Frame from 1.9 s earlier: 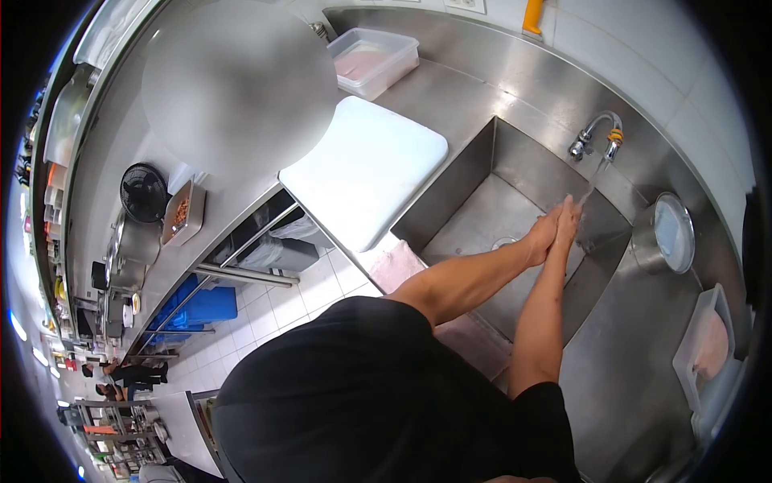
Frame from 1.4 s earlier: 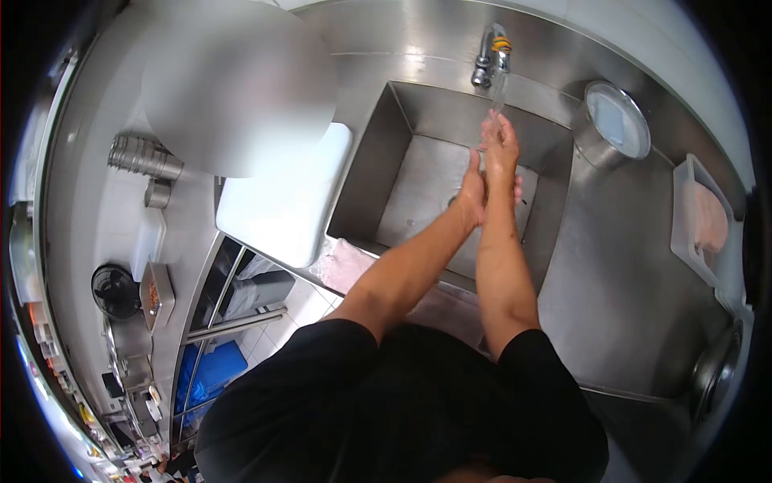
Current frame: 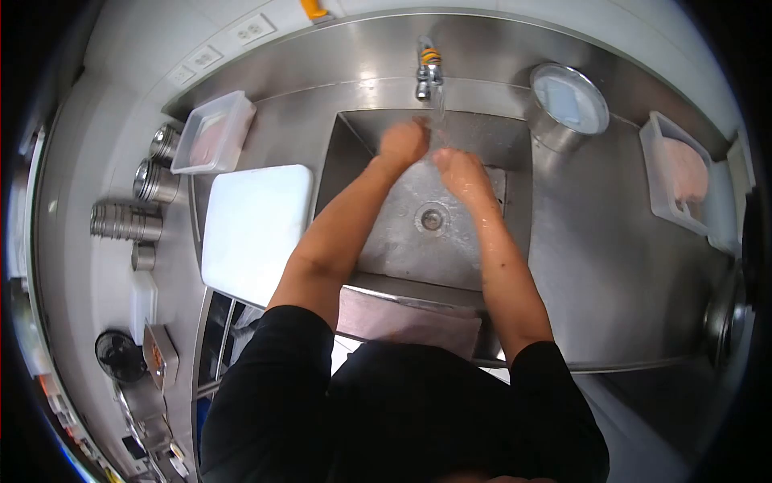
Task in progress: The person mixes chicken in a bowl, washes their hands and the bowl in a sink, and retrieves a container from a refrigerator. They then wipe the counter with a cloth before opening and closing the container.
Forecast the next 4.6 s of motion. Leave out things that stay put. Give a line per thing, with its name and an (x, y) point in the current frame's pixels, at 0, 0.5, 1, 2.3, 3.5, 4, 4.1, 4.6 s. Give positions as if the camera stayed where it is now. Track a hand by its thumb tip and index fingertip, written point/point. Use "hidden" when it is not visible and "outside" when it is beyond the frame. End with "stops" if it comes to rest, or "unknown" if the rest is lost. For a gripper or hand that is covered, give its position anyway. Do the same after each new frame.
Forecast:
left hand: (428, 135)/(423, 120) (433, 133)/(443, 92) (512, 335)/(544, 310) outside unknown
right hand: (437, 152)/(440, 156) (527, 272)/(534, 263) (357, 437)/(356, 438) (340, 471)/(340, 466) outside outside outside outside

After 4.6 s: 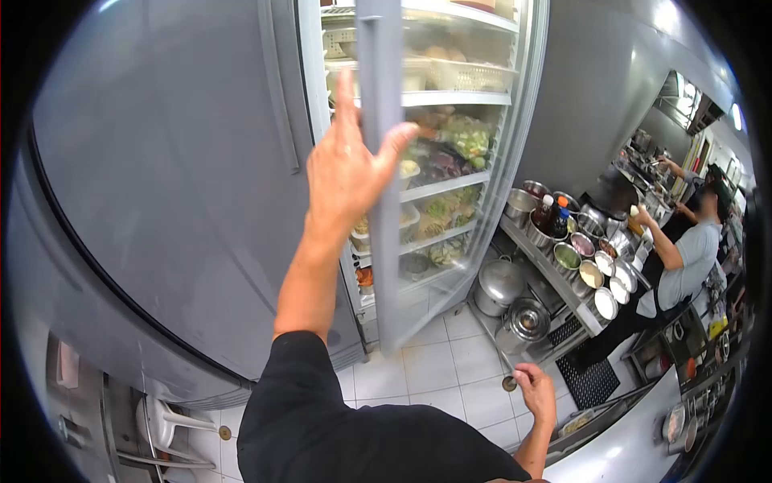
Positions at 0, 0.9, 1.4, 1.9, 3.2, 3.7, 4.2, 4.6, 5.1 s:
glass refrigerator door: (440, 163) (601, 190) (598, 186) (596, 187) (646, 166) (646, 166) (594, 241) (525, 205) (430, 162)
translucent tub of red sauce: (473, 5) outside outside outside (610, 258) (498, 323) (390, 355) (320, 362) (261, 367)
round orange lid: hidden hidden hidden hidden (614, 216) (487, 287) (349, 341) (277, 356) (223, 367)
left hand: (417, 130)/(340, 73) (479, 10)/outside outside outside (585, 188)/(599, 161) (504, 310)/(516, 317) (373, 339)/(391, 337) (298, 345)/(317, 341) (240, 361)/(257, 358)
right hand: (517, 374)/(519, 369) (603, 330)/(619, 344) (615, 329)/(630, 347) (611, 331)/(628, 350) (592, 258)/(638, 269) (589, 350)/(623, 334) (628, 322)/(625, 317) (510, 319)/(505, 306) (357, 231)/(352, 198)

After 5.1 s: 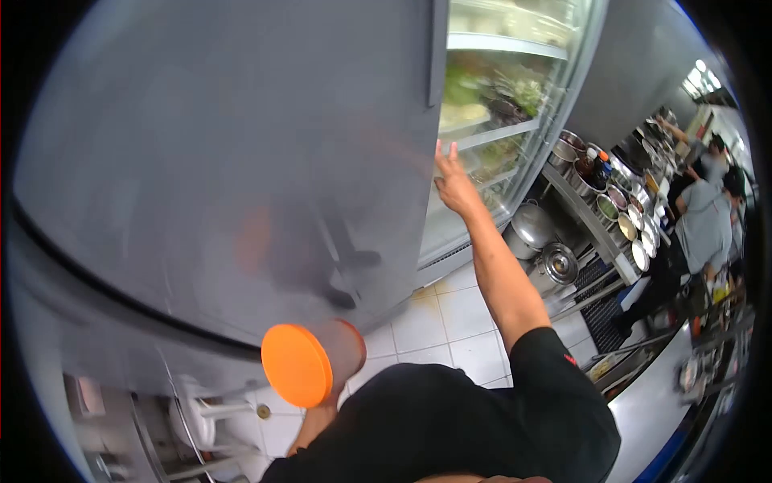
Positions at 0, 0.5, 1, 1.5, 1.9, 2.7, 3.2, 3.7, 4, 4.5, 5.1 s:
glass refrigerator door: (501, 109) (553, 176) stops
translucent tub of red sauce: (338, 351) (368, 330) (508, 426) outside outside hidden hidden hidden hidden hidden hidden
round orange lid: (297, 365) (324, 324) (530, 398) hidden hidden hidden hidden hidden hidden hidden hidden
left hand: (313, 351)/(329, 341) (369, 316)/(385, 315) (503, 402)/(530, 409) outside outside unknown
right hand: (443, 181)/(440, 144) (421, 346)/(438, 289) (502, 481)/(566, 466) unknown

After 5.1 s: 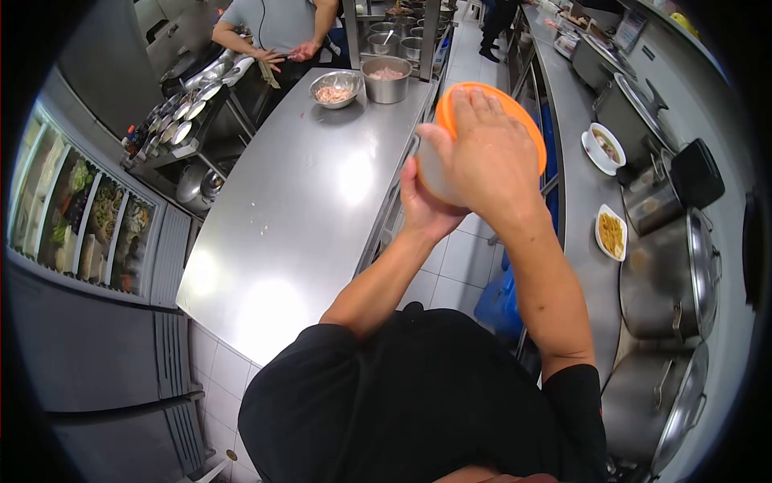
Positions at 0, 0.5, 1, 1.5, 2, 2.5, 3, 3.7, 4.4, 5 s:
translucent tub of red sauce: (444, 179) (508, 88) (513, 42) (509, 10) (516, 2) outside outside outside outside outside
round orange lid: (491, 127) (516, 57) (517, 22) outside outside outside outside outside outside outside
left hand: (406, 157)/(456, 138) (469, 70)/(502, 72) (486, 33)/(504, 38) (489, 7)/(504, 12) outside outside outside outside outside outside
right hand: (429, 136)/(462, 101) (543, 84)/(536, 61) (542, 41)/(537, 28) (520, 3)/(523, 1) outside outside outside outside outside outside

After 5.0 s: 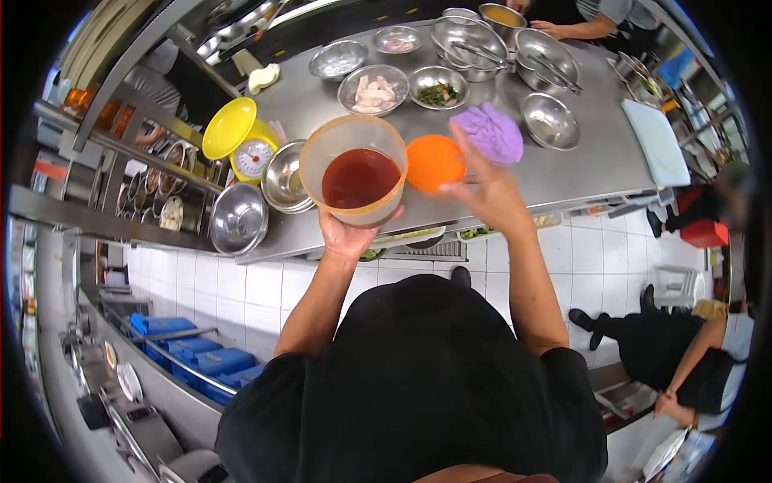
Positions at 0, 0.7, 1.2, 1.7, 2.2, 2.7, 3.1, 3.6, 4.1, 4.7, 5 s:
translucent tub of red sauce: (356, 171) (421, 135) (498, 169) (622, 162) (630, 129) stops
round orange lid: (434, 164) (443, 176) (491, 201) (598, 173) (610, 144) stops
purple cloth: (491, 133) (491, 133) (491, 133) (494, 134) (385, 151) (466, 180) (446, 156) (434, 196) (416, 209) (495, 161) (490, 161)
empty steel bowl: (550, 122) (550, 122) (550, 122) (550, 122) (550, 122) (550, 122) (550, 122) (456, 139) (366, 151) stops
steel bowl with white powder: (338, 59) (338, 59) (338, 59) (338, 59) (338, 59) (338, 59) (338, 59) (338, 59) (338, 59) (339, 59) (318, 52)
left hand: (323, 185)/(362, 166) (363, 172)/(359, 170) (366, 190)/(364, 185) (511, 142)/(505, 118) (407, 164)/(399, 141) (468, 173)/(464, 163) (466, 182)/(448, 154) (452, 247)/(445, 207) (387, 203)/(386, 188) (326, 73)/(327, 78) (307, 76)/(302, 77)
right hand: (447, 187)/(457, 129) (456, 160)/(464, 143) (527, 198)/(538, 186) (630, 180)/(638, 177) (636, 158)/(639, 147) (519, 190)/(513, 171) (575, 142)/(586, 130) (493, 138)/(486, 112) (429, 213)/(420, 183) (498, 174)/(497, 153) (497, 173)/(496, 153)

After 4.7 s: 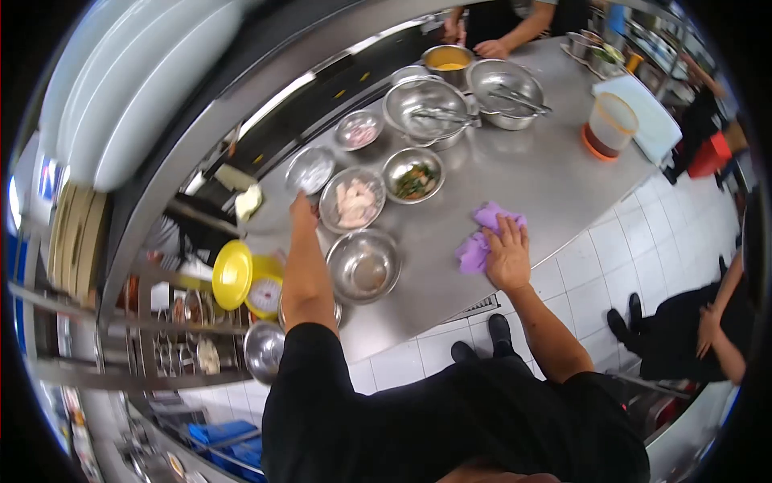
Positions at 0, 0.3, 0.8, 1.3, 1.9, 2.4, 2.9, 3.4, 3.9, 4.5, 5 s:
steel bowl with white powder: (310, 171) (288, 171) (367, 267) stops
steel bowl of chopped greens: (414, 176) (414, 176) (414, 176) (414, 176) (414, 176) (414, 176) (414, 178) (546, 167) (575, 145) stops
small white dish: hidden hidden hidden hidden hidden hidden (602, 182) (616, 170) stops
left hand: (303, 189)/(306, 192) (287, 198)/(282, 197) (316, 249)/(287, 235) (528, 329)/(523, 219) unknown
right hand: (495, 250)/(489, 229) (494, 248)/(488, 228) (493, 249)/(486, 226) (580, 171)/(568, 159) unknown

